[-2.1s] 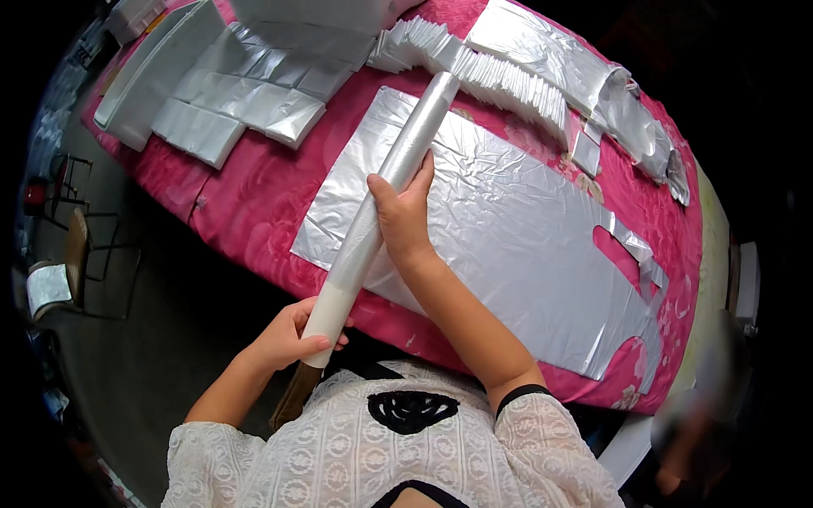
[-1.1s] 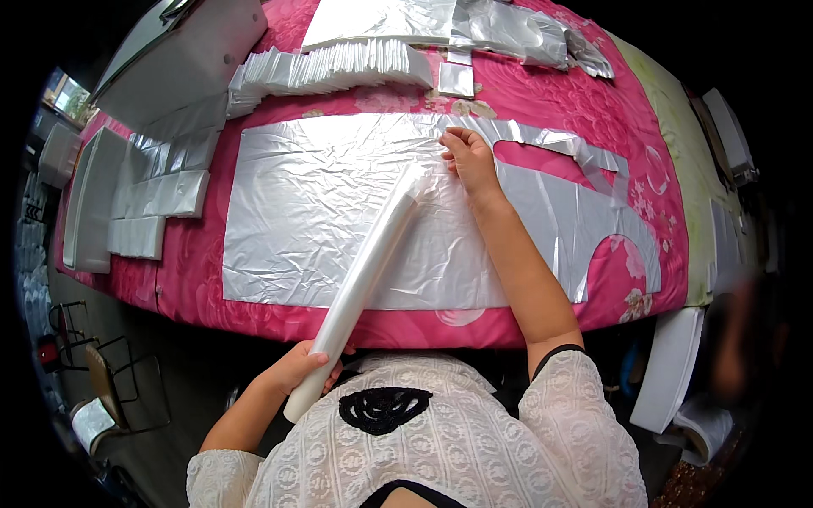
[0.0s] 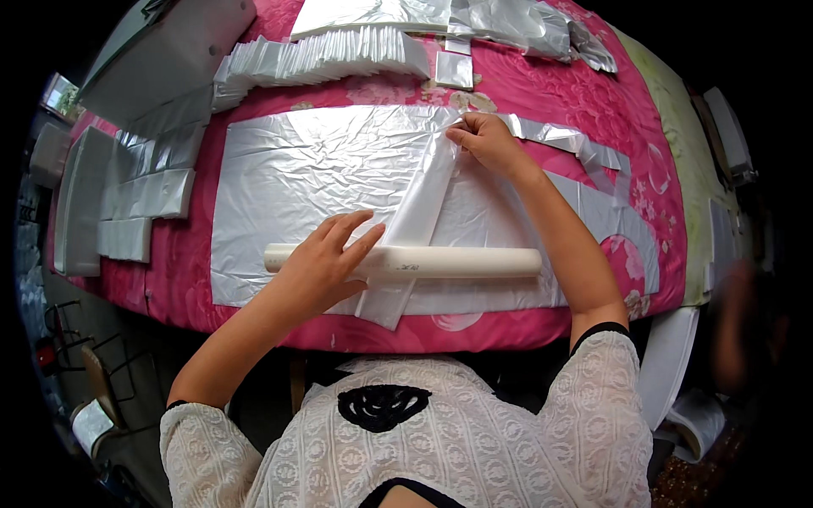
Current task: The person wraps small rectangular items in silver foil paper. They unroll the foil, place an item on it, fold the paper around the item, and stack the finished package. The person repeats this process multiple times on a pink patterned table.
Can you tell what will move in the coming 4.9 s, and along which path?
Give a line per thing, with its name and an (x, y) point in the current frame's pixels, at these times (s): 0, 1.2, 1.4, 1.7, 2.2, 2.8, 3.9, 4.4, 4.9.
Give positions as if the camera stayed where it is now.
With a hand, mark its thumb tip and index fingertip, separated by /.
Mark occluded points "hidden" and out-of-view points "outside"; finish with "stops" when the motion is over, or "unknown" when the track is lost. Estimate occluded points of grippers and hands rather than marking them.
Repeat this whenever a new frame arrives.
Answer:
white plastic tube: (403, 262) (448, 131) stops
thin silvery plastic apron: (414, 222) (413, 235) (414, 239) (414, 237) (420, 240) (423, 206) (424, 276) (418, 234) (426, 235)
left hand: (365, 288)/(378, 247) (395, 352)/(411, 317) (391, 344)/(402, 324) (394, 336)/(400, 313) (387, 285)/(411, 247) (427, 278)/(418, 223) (403, 312)/(419, 282) (404, 250)/(377, 205) (450, 270)/(421, 203)
right hand: (449, 133)/(452, 138) (445, 158)/(443, 127) (430, 273)/(407, 251) (431, 272)/(413, 251) (441, 263)/(428, 250) (434, 233)/(444, 221) (449, 285)/(435, 277) (433, 237)/(445, 254) (432, 237)/(446, 256)

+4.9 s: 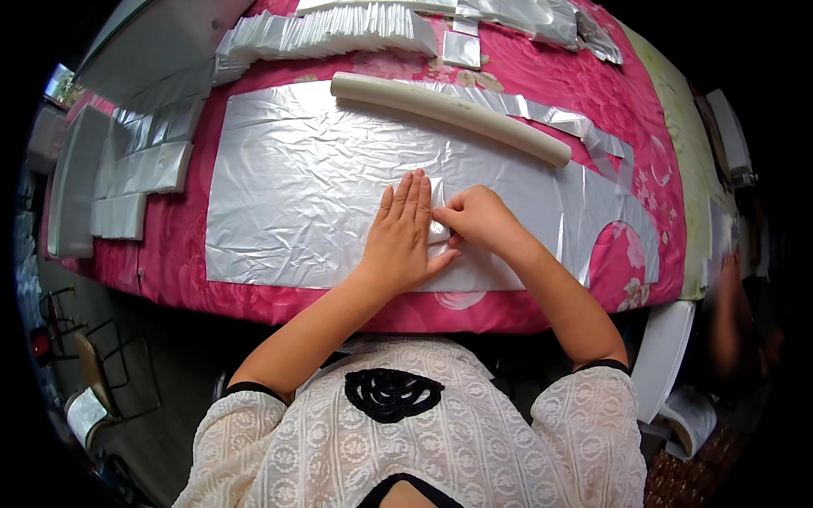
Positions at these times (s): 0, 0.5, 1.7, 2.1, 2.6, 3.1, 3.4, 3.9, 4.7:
white plastic tube: (453, 112) (453, 112) (453, 112) (453, 112) (435, 215) (468, 218) (472, 221) (474, 220) (480, 222)
thin silvery plastic apron: (429, 211) (419, 213) (476, 47) stops
thin silvery plastic apron: (419, 163) (419, 163) (419, 163) (419, 163) (419, 163) (419, 163) (517, 207) (498, 202) (444, 195)
left hand: (453, 248)/(425, 178) (399, 260)/(384, 213) (306, 316)/(308, 290) (315, 315)/(313, 288) (436, 255)/(426, 186) (475, 258)/(476, 195) (480, 260)/(487, 201) (488, 235)/(488, 226) (236, 192)/(241, 179)
right hand: (435, 214)/(449, 233) (420, 216)/(424, 183) (478, 53)/(485, 59) (474, 81)/(484, 71) (465, 268)/(469, 227) (633, 223)/(639, 210) (639, 226)/(642, 227) (472, 278)/(479, 264) (462, 331)/(480, 332)

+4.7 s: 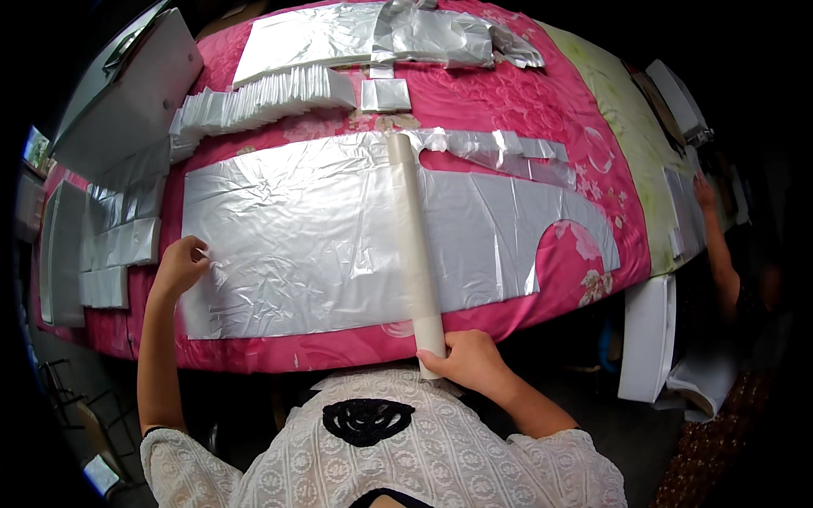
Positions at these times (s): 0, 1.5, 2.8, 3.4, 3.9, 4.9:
white plastic tube: (418, 254) (420, 252) (420, 252) (420, 252) (420, 252) (373, 261)
thin silvery plastic apron: (387, 235) (406, 224) hidden (339, 225) (317, 237) (326, 236)
left hand: (203, 259)/(206, 248) (401, 275)/(395, 231) (302, 291)/(274, 250) (271, 252)/(240, 227) (248, 271)/(240, 248) (185, 319)/(178, 289)
right hand: (420, 356)/(441, 355) (566, 79)/(552, 69) unknown

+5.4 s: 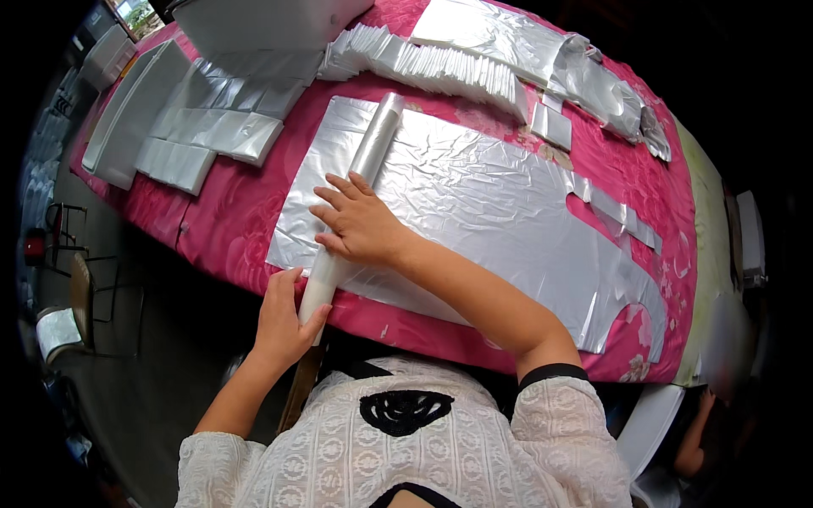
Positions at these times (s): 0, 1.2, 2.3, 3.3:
white plastic tube: (347, 216) (441, 232) (388, 291) (392, 332)
thin silvery plastic apron: (358, 184) (450, 192) (406, 267) (529, 242)
left hand: (318, 305)/(299, 270) (413, 313)/(420, 307) (371, 347)/(364, 335) (319, 393)/(332, 381)
right hand: (321, 235)/(317, 203) (418, 227)/(429, 203) (494, 205)/(500, 191) (601, 191)/(600, 195)

